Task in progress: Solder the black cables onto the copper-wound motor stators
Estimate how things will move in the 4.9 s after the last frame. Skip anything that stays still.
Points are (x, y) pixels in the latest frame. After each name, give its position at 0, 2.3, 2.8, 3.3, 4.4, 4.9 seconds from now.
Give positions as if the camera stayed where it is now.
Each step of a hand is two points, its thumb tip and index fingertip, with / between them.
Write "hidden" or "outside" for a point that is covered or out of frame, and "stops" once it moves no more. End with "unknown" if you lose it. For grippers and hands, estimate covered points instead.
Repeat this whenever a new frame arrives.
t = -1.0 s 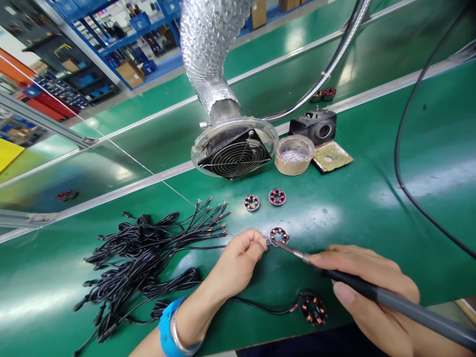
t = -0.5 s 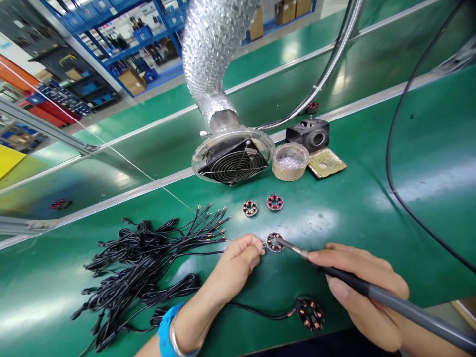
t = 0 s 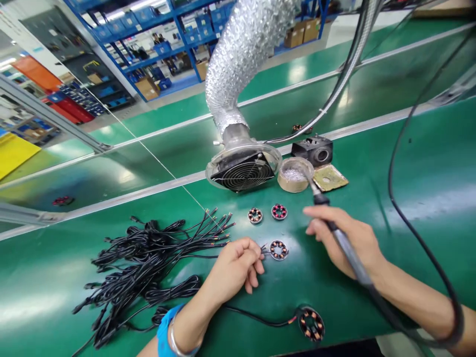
soldering iron: (338, 236) (145, 179) (151, 179) (159, 180) (266, 230) (289, 255)
thin solder wire: (193, 198) (34, 190) (80, 183) (114, 216) hidden (181, 181)
red-wound stator: (279, 211) hidden hidden hidden (263, 252) (273, 258)
bundled black cable: (175, 291) (94, 207) (130, 156) stops
bundled black cable: (160, 316) (54, 227) (119, 176) stops
left hand: (263, 248)/(260, 261) (32, 247)/(30, 239) (62, 210)/(82, 212) (96, 261)/(120, 266) unknown
right hand: (308, 221)/(300, 210) (128, 173)/(130, 171) unknown

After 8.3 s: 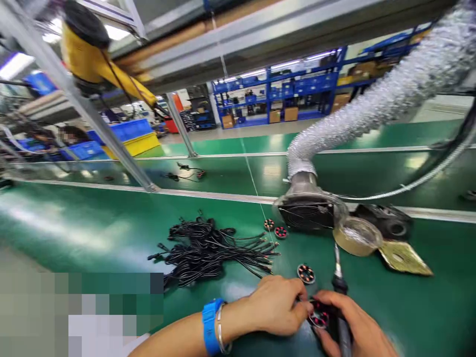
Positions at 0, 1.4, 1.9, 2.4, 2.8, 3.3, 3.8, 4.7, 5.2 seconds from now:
soldering iron: hidden hidden outside (443, 183) (384, 294) (364, 304) (336, 319) (344, 329) (344, 327)
thin solder wire: (257, 193) (277, 216) (268, 204) (260, 193) (259, 200) (261, 199) (263, 196) (256, 202) (235, 196)
red-wound stator: hidden hidden hidden (317, 307) (317, 307) (317, 307) (314, 311) (320, 316) (321, 316)
copper-wound stator: hidden (417, 181) (417, 181) (385, 230) (356, 273) (311, 253) stops
left hand: (313, 305)/(308, 303) (287, 299)/(292, 310) unknown

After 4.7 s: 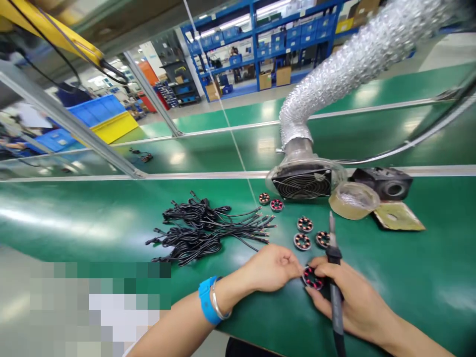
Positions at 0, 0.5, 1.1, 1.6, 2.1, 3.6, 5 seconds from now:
soldering iron: (335, 288) (336, 285) (336, 282) (336, 284) (346, 277) (358, 283) (406, 306)
thin solder wire: (247, 178) (224, 174) (204, 186) (257, 171) (261, 177) (241, 185) (251, 180)
red-wound stator: (313, 278) (314, 277) (316, 277) (316, 275) (326, 267) (326, 264) (330, 267)
bundled black cable: hidden (223, 240) (217, 271) (244, 248) (207, 276) (212, 271) (215, 262)
left hand: (306, 273)/(302, 281) (233, 245)/(232, 245) (216, 257)/(214, 262) (261, 244)/(263, 248) (275, 267)/(274, 274) (311, 266)/(308, 274) (307, 258)/(306, 265)

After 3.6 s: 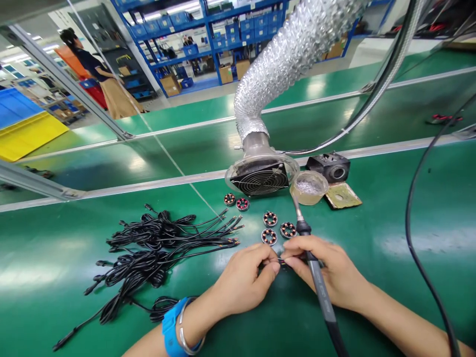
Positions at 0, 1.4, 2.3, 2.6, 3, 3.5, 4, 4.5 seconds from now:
soldering iron: (315, 273) (353, 284) (360, 280) (355, 290) (356, 293) (357, 295) (358, 283) (309, 280)
thin solder wire: (197, 192) (208, 185) stops
bundled black cable: (165, 307) (172, 292) stops
left hand: (277, 265)/(275, 273) (273, 256)/(274, 262) (276, 254)/(273, 264) (276, 255)/(275, 264) (276, 255)/(274, 264) (276, 255)/(275, 263) (278, 255)/(275, 264) (280, 255)/(275, 267)
right hand: (291, 259)/(284, 251) (323, 271)/(312, 253) (329, 270)/(318, 262) (330, 280)/(316, 268) (334, 283)/(317, 271) (333, 285)/(316, 272) (335, 278)/(320, 254) (290, 260)/(277, 260)

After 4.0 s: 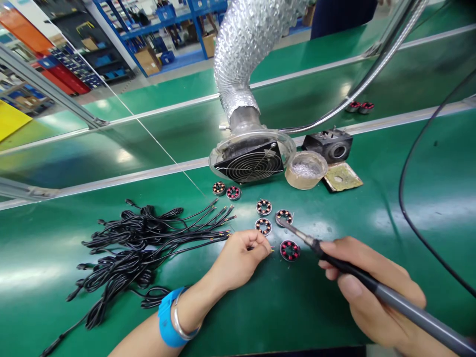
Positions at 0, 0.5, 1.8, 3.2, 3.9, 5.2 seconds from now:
soldering iron: (364, 281) (306, 272) (313, 268) (368, 302) (310, 284) (310, 275)
thin solder wire: (190, 178) (189, 178) (189, 186) (192, 189) (189, 187) (191, 191)
bundled black cable: (155, 298) (154, 299) (164, 298) stops
left hand: (272, 247)/(269, 256) (274, 247)/(269, 260) (267, 244)/(268, 255) (270, 246)/(269, 258) (272, 251)/(270, 266) (270, 248)/(269, 259)
right hand: (335, 273)/(320, 249) (285, 252)/(271, 253) (289, 249)/(279, 243) (347, 292)/(326, 276) (286, 262)/(270, 256) (288, 253)/(276, 241)

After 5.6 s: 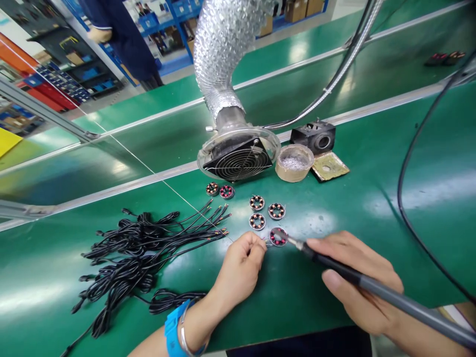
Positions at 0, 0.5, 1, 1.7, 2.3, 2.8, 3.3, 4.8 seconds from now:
soldering iron: (357, 279) (358, 283) (357, 286) (327, 265) (305, 269) (294, 257) (314, 215) (303, 240)
thin solder wire: (186, 201) (186, 201) (186, 200) (184, 193) (187, 189) (188, 153) (143, 126) (195, 159)
red-wound stator: (278, 236) (278, 236) (278, 236) (278, 237) (283, 254) hidden hidden (302, 275)
copper-wound stator: (257, 221) (257, 221) (257, 221) (257, 221) (257, 221) (257, 221) (257, 221) (286, 238)
pair of red-wound stators: (183, 148) (183, 148) (183, 148) (183, 148) (183, 148) (183, 148) (175, 150) (259, 208)
bundled black cable: (170, 299) (170, 300) (170, 300) (163, 303) (162, 301) (170, 308) (156, 305) hidden
left hand: (263, 243)/(264, 254) (263, 242)/(262, 254) (264, 243)/(262, 255) (260, 240)/(260, 253) (269, 255)/(270, 267) (262, 313)/(279, 280) (181, 154)/(179, 147) (261, 234)/(262, 223)
right hand: (325, 267)/(308, 245) (328, 278)/(311, 262) (333, 278)/(312, 264) (292, 246)/(283, 236) (285, 262)/(274, 255) (285, 260)/(275, 260) (299, 234)/(293, 227) (278, 255)/(282, 225)

